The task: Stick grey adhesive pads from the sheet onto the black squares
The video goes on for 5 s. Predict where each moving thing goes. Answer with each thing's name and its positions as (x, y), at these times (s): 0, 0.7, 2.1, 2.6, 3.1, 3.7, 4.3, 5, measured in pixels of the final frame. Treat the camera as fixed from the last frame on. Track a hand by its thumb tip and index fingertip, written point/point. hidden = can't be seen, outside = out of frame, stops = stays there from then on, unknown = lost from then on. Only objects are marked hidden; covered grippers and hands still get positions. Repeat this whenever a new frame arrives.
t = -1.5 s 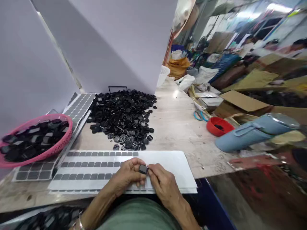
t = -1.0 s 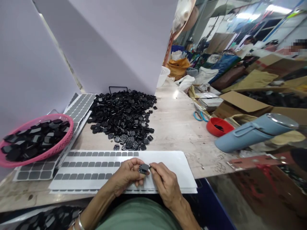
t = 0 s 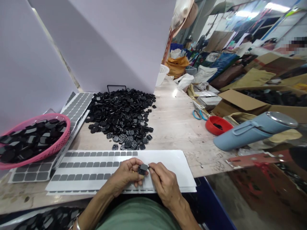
black plastic square: (142, 171) (142, 170) (142, 170) (124, 158) (131, 159) (119, 155) hidden hidden
grey adhesive pad: hidden hidden hidden (134, 165) (137, 166) (140, 166) (142, 165) hidden
left hand: (145, 177)/(143, 165) (145, 177)/(143, 166) (144, 166)/(143, 166) (123, 153)/(124, 152) (134, 156)/(132, 154) (121, 146)/(120, 151) (115, 142)/(114, 145) (142, 154)/(141, 150)
right hand: (153, 170)/(147, 167) (151, 171)/(146, 170) (149, 170)/(144, 172) (157, 165)/(154, 165) (141, 165)/(140, 165) (146, 164)/(149, 170) (147, 162)/(149, 168) (144, 165)/(140, 152)

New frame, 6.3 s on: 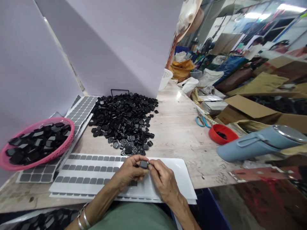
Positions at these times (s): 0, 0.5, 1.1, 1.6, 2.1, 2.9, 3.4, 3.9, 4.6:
grey adhesive pad: (134, 183) (134, 183) (134, 183) (134, 183) (134, 183) (134, 183) hidden hidden (144, 176)
left hand: (149, 171)/(148, 160) (148, 169)/(147, 159) (148, 170)/(147, 160) (146, 163)/(147, 162) (138, 157)/(138, 159) (139, 164)/(140, 165) (138, 165)/(140, 165) unknown
right hand: (152, 165)/(146, 164) (152, 164)/(148, 162) (151, 165)/(146, 163) (149, 165)/(145, 166) (150, 176)/(148, 179) (142, 182)/(139, 186) unknown

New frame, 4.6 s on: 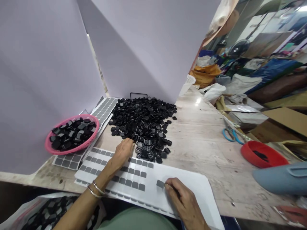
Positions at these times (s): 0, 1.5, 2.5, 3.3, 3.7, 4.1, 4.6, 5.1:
grey adhesive pad: (160, 184) (163, 175) (158, 175) hidden hidden hidden hidden hidden
grey adhesive pad: hidden hidden hidden (151, 165) (151, 165) (156, 167) (164, 170) (159, 173)
left hand: (133, 144)/(134, 145) (163, 185)/(160, 172) (164, 182)/(162, 173) (147, 166)/(147, 166) (148, 181)/(152, 186) (146, 182)/(153, 187) (133, 154)/(135, 153) (134, 149)/(133, 149)
right hand: (167, 184)/(165, 189) (172, 178)/(168, 173) (166, 178)/(161, 177) (169, 173)/(167, 176) (158, 166)/(157, 167) (156, 164)/(155, 166) (169, 169)/(170, 176) (166, 173)/(165, 178)

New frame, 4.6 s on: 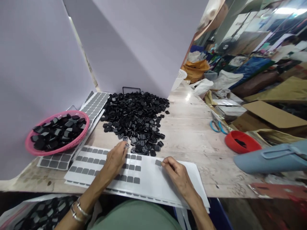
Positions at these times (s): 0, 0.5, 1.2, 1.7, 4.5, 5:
grey adhesive pad: (158, 163) (154, 166) (152, 169) hidden hidden hidden
left hand: (128, 149)/(130, 148) (128, 145)/(127, 145) (132, 144)/(132, 144) (150, 155)/(148, 159) unknown
right hand: (163, 162)/(164, 167) (160, 165)/(159, 170) (157, 168)/(157, 173) (152, 174)/(147, 162) unknown

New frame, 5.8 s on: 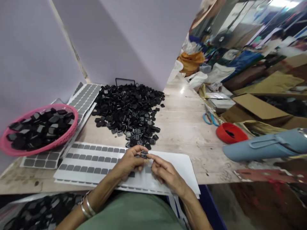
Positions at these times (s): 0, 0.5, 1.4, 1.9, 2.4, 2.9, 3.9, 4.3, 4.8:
black plastic square: (143, 155) (144, 152) (148, 159) (148, 159) hidden hidden hidden hidden hidden
grey adhesive pad: hidden (154, 154) (149, 158) (148, 158) hidden hidden hidden hidden hidden
grey adhesive pad: hidden hidden hidden hidden hidden hidden (145, 153) (147, 164) (150, 166)
left hand: (149, 160)/(148, 151) (149, 157)/(148, 149) (153, 165)/(151, 155) (154, 163)/(152, 155) (141, 148)/(141, 149) (133, 167)/(137, 170) (89, 129)/(95, 126) (85, 113)/(87, 111) (117, 117)/(118, 118)
right hand: (154, 166)/(147, 155) (160, 155)/(156, 153) (157, 160)/(153, 159) (156, 160)/(152, 160) (167, 150)/(164, 150) (143, 152)/(142, 154) (149, 152)/(151, 159) (152, 161)/(153, 168) (155, 164)/(155, 170)

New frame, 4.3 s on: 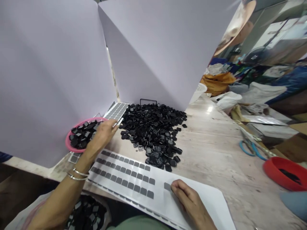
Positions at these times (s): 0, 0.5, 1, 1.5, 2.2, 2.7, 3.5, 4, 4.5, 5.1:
black plastic square: hidden hidden (161, 174) (161, 177) (167, 186) (166, 181) (169, 186) hidden hidden hidden
grey adhesive pad: (167, 187) (171, 191) hidden hidden hidden (174, 187) (169, 184) hidden hidden hidden
grey adhesive pad: (152, 181) (152, 181) (152, 181) (152, 181) (152, 181) (152, 181) (152, 181) (152, 181) (152, 181) (166, 179)
left hand: (118, 126)/(119, 125) (140, 132)/(140, 134) (166, 174)/(167, 173) (169, 187)/(170, 179) (171, 190)/(170, 183) (171, 191)/(170, 178) (175, 196)/(173, 182) (143, 153)/(143, 154) unknown
right hand: (173, 184)/(174, 194) (177, 189)/(177, 198) (170, 187)/(165, 172) (169, 196)/(162, 178) (176, 204)/(166, 188) (180, 190)/(174, 180) (180, 192)/(174, 189) (178, 180)/(174, 179) (160, 183)/(158, 185) (172, 177)/(173, 186)

